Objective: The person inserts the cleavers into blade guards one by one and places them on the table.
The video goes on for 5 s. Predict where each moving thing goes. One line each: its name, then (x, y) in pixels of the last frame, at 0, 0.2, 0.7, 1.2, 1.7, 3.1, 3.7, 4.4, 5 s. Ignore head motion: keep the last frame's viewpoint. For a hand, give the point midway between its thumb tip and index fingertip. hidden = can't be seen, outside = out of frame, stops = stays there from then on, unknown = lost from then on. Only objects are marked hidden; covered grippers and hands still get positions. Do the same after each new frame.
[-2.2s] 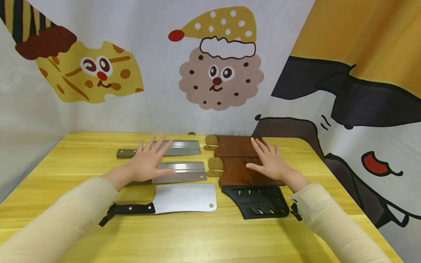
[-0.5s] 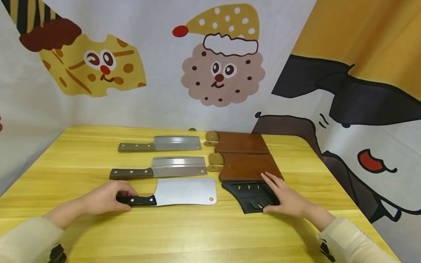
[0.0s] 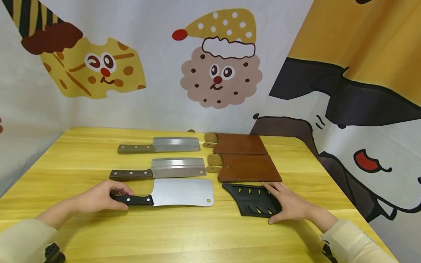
black-handled cleaver: (160, 194) (160, 195) (162, 183) (165, 184) (166, 186) (165, 186) (168, 190) (178, 184) (190, 188)
black slotted blade guard: (254, 200) (254, 203) (256, 185) (254, 187) (254, 187) (253, 188) (250, 190) (239, 186) (228, 187)
left hand: (132, 203) (130, 202) (132, 192) (136, 192) (137, 194) (136, 194) (139, 196) (149, 192) (163, 195)
right hand: (265, 202) (266, 206) (267, 190) (265, 191) (265, 191) (264, 191) (261, 192) (251, 188) (240, 189)

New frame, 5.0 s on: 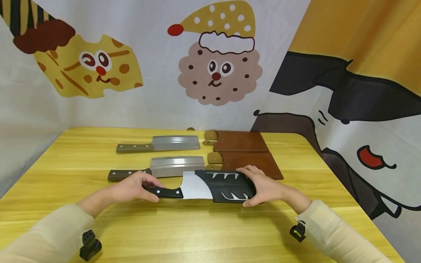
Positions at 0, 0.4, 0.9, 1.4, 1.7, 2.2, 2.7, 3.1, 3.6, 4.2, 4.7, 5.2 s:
black-handled cleaver: (189, 188) (194, 195) (186, 195) (177, 199) (175, 202) stops
black slotted blade guard: (228, 186) (219, 194) (212, 192) (203, 195) (202, 198) (206, 200) stops
left hand: (162, 196) (168, 201) (161, 203) (151, 208) (149, 210) (148, 196) (150, 170) (138, 177) (131, 178) (126, 175) (132, 167) (136, 167)
right hand: (240, 188) (229, 195) (223, 192) (215, 195) (213, 199) (219, 182) (239, 164) (246, 170) (255, 172) (256, 171) (254, 167) (251, 165)

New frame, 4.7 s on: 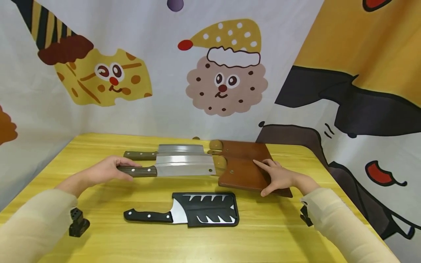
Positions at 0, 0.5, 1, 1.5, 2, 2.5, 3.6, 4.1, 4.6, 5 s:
cleaver with dark brown wooden handle: (164, 167) (168, 169) (175, 168) (185, 167) (193, 165) (199, 163) (191, 166) (186, 170) (184, 173) (184, 175)
brown leather blade sheath: (252, 176) (249, 174) (244, 171) (239, 169) (237, 168) (232, 167) (219, 168) (213, 174) (211, 176) (211, 177)
left hand: (139, 173) (142, 173) (150, 172) (160, 169) (169, 168) (177, 168) (183, 168) (179, 174) (177, 176) (175, 172)
right hand: (259, 178) (256, 175) (251, 173) (248, 170) (245, 168) (239, 168) (226, 169) (219, 174) (217, 176) (218, 172)

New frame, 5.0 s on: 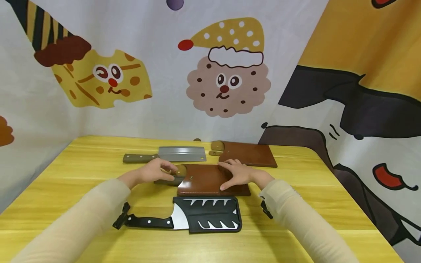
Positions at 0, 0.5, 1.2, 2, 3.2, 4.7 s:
cleaver with olive-brown wooden handle: (166, 155) (166, 155) (166, 153) (163, 152) (163, 147) (174, 150)
left hand: (176, 176) (167, 154) (151, 157) (143, 159) (141, 154) (150, 154)
right hand: (219, 175) (233, 156) (242, 155) (253, 158) (253, 157) (248, 158)

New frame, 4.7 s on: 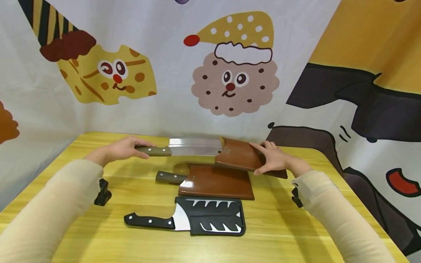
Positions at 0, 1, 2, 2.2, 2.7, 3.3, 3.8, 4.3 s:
cleaver with olive-brown wooden handle: (178, 148) (190, 152) (198, 152) (196, 151) (193, 150) (192, 146) (191, 146) (188, 148)
brown leather blade sheath: (247, 157) (237, 157) (226, 156) (225, 156) (221, 154) (217, 149) (213, 150) (212, 150)
left hand: (153, 152) (167, 156) (177, 156) (178, 155) (181, 153) (184, 148) (183, 148) (181, 150)
right hand: (254, 158) (244, 159) (232, 157) (231, 157) (227, 156) (222, 150) (218, 151) (227, 145)

